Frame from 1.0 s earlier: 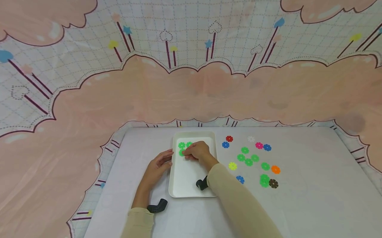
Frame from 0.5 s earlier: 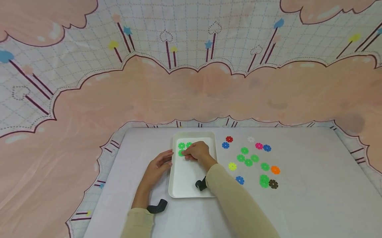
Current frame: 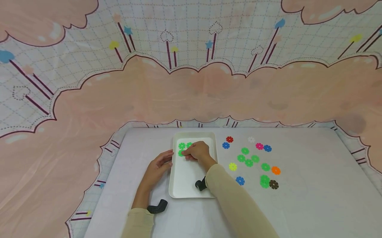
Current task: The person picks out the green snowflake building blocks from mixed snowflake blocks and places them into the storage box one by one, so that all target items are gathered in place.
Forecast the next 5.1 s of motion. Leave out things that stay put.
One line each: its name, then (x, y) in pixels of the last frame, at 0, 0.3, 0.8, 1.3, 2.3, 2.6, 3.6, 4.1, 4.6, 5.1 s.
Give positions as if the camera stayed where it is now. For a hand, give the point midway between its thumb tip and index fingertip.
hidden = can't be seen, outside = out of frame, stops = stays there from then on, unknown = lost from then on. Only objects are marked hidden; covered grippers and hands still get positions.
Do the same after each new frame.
right hand: (181, 152) (181, 152) (180, 152) (181, 152) (181, 153) (181, 152) (201, 149) (232, 152) (250, 158) (256, 164)

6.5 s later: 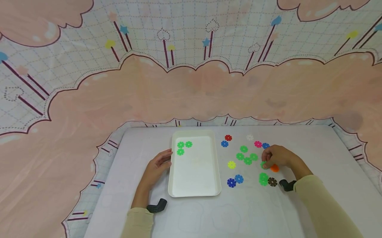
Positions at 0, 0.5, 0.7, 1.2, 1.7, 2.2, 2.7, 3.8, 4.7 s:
green snowflake block: (264, 165) (263, 164) (262, 162) (251, 159) (233, 155) (217, 151) (201, 148) (189, 152) (188, 152)
right hand: (259, 165) (258, 163) (256, 163) (246, 157) (229, 153) (214, 149) (200, 148) (186, 152) (187, 151)

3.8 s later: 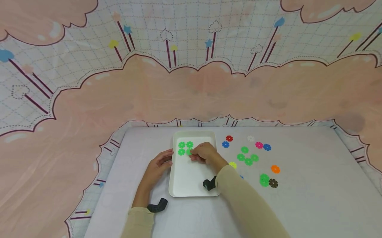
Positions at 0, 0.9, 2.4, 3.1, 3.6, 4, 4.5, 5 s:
right hand: (187, 152) (188, 152) (188, 152) (188, 152) (188, 151) (187, 149) (206, 146) (228, 147)

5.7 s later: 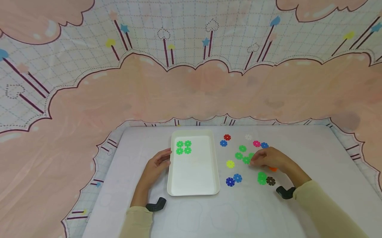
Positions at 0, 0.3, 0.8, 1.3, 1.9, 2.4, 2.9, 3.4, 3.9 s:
green snowflake block: (262, 175) (262, 175) (262, 175) (260, 166) (261, 161) (261, 161) (261, 161) (259, 159) (236, 152)
green snowflake block: (262, 180) (262, 180) (262, 180) (261, 175) (259, 169) stops
right hand: (246, 162) (253, 171) (255, 174) (254, 167) (256, 162) (256, 161) (256, 161) (253, 158) (230, 151)

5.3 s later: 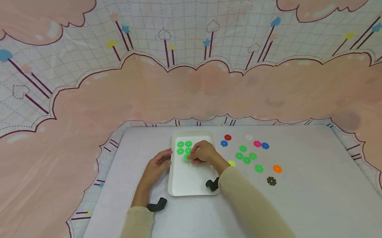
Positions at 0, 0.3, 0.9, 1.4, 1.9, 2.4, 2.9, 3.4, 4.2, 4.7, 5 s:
green snowflake block: (187, 158) (184, 159) (180, 160) stops
right hand: (186, 156) (183, 157) (179, 159) (179, 158) (179, 158) (179, 158) (180, 157) (183, 153) (220, 151) (243, 157) (251, 165)

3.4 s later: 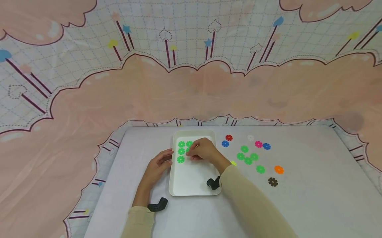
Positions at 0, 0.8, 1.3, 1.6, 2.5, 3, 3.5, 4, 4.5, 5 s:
green snowflake block: (260, 169) (260, 169) (260, 169) (260, 169) (261, 169) (260, 166) (252, 159) (233, 153) (211, 149) (197, 152)
right hand: (184, 153) (222, 151) (244, 158) (253, 166) (256, 170) (256, 166) (247, 157) (228, 151) (208, 148) (193, 151)

